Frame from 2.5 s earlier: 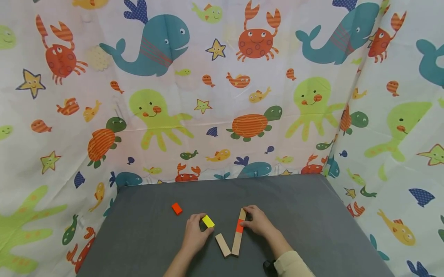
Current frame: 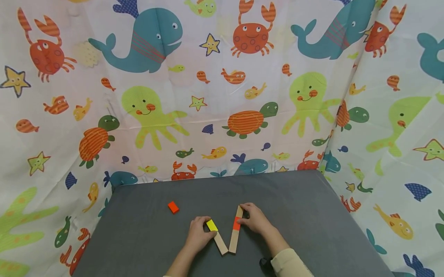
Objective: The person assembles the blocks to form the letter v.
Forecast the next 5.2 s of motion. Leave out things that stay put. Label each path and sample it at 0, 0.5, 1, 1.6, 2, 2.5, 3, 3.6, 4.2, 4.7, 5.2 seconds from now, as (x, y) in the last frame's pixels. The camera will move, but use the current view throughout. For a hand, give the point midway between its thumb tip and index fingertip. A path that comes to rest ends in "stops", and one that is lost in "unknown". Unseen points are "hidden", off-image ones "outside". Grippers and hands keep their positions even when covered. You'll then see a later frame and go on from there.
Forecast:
left hand: (216, 224) (216, 225) (211, 218) (199, 212) (192, 207) (185, 204) (180, 206) (175, 207) (175, 207) (176, 205) (179, 205)

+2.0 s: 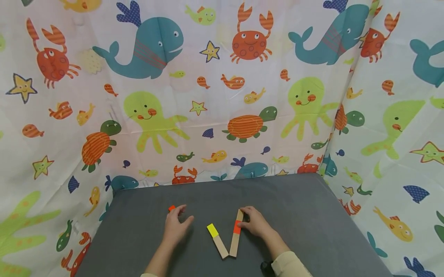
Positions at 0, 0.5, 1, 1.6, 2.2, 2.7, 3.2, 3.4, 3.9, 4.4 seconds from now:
red-orange block: (172, 209) (172, 209) (175, 212) (174, 211) (174, 211) (175, 211) (176, 210) (179, 209) (185, 208) (189, 209)
left hand: (192, 210) (186, 207) (181, 209) (176, 211) (175, 210) (177, 209) (179, 209) (182, 208) (188, 207) (193, 207)

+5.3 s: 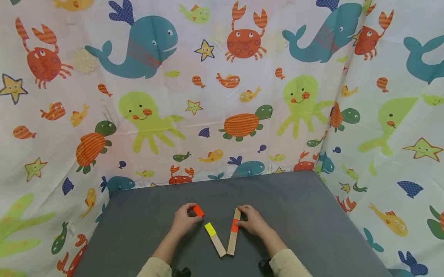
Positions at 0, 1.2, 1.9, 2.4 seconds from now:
red-orange block: (198, 211) (204, 216) stops

